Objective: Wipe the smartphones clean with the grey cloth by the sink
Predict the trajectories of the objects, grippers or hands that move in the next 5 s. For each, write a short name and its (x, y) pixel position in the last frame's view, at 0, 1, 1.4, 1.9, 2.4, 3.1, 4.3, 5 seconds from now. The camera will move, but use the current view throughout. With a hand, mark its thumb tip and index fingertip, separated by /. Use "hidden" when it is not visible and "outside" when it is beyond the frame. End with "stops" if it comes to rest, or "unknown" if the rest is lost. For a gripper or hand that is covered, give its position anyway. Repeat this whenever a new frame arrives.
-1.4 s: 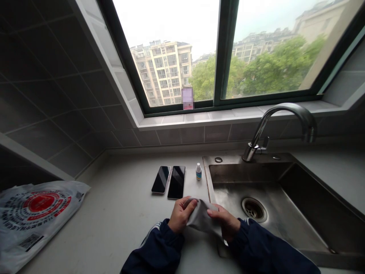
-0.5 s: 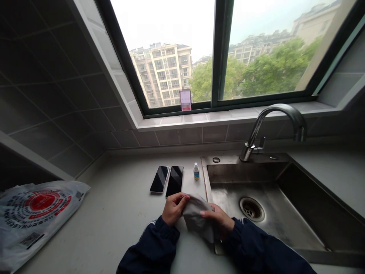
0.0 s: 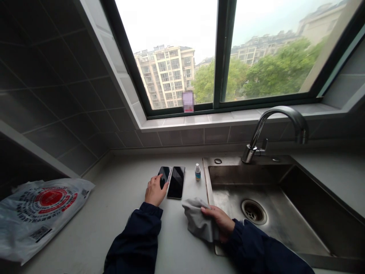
grey cloth: (199, 219) (201, 215) (202, 214) (210, 202) (203, 196) (197, 200) (190, 200) (192, 192)
black smartphone with rounded corners: (163, 178) (161, 179) (157, 176) (186, 195) (195, 202) (193, 197) (185, 193) (187, 199)
left hand: (168, 182)/(163, 174) (164, 178)/(159, 176) (155, 175)/(159, 171) (175, 184)/(193, 182) (188, 191)/(202, 187) (182, 188)/(199, 190) (177, 186)/(192, 184) (181, 187)/(194, 182)
right hand: (201, 209)/(197, 210) (205, 200)/(194, 200) (207, 198)/(196, 198) (216, 188)/(203, 187) (197, 217)/(193, 197) (190, 231)/(184, 205) (187, 241)/(183, 210) (187, 213)/(183, 191)

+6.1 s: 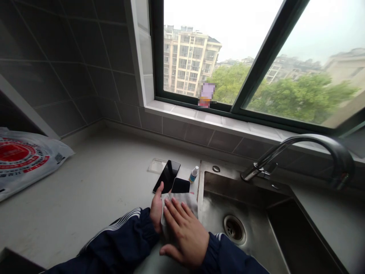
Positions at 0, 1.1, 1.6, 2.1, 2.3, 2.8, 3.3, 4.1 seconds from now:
grey cloth: (180, 211) (182, 211) (180, 213) (185, 196) (186, 197) (185, 200) (180, 212) (175, 209)
black smartphone with rounded corners: (178, 199) (180, 202) (180, 200) (179, 212) (179, 216) (178, 211) (180, 202) (178, 198)
right hand: (161, 252)/(163, 207) (161, 254)/(166, 208) (160, 262)/(164, 213) (172, 221)/(178, 190) (172, 221)/(179, 189) (167, 229)/(175, 193) (159, 259)/(164, 212) (159, 260)/(162, 216)

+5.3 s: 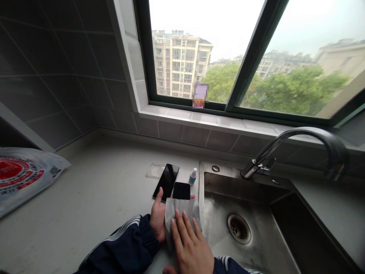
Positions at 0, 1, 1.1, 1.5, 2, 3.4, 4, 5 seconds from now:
grey cloth: (182, 217) (187, 198) (187, 198) (188, 198) (184, 201) (185, 199) (187, 198) hidden
black smartphone with rounded corners: (180, 203) (181, 218) (181, 218) (180, 221) (177, 213) (179, 217) stops
left hand: (165, 190)/(187, 190) (174, 195)/(189, 193) (175, 195)/(189, 192) (170, 193)/(188, 192) (168, 191)/(187, 190) (170, 191)/(189, 191) stops
right hand: (164, 271)/(170, 220) (177, 225)/(181, 194) (178, 223)/(181, 194) (178, 223)/(182, 193) (175, 236)/(179, 202) (181, 230)/(182, 198) (185, 225)/(185, 195) unknown

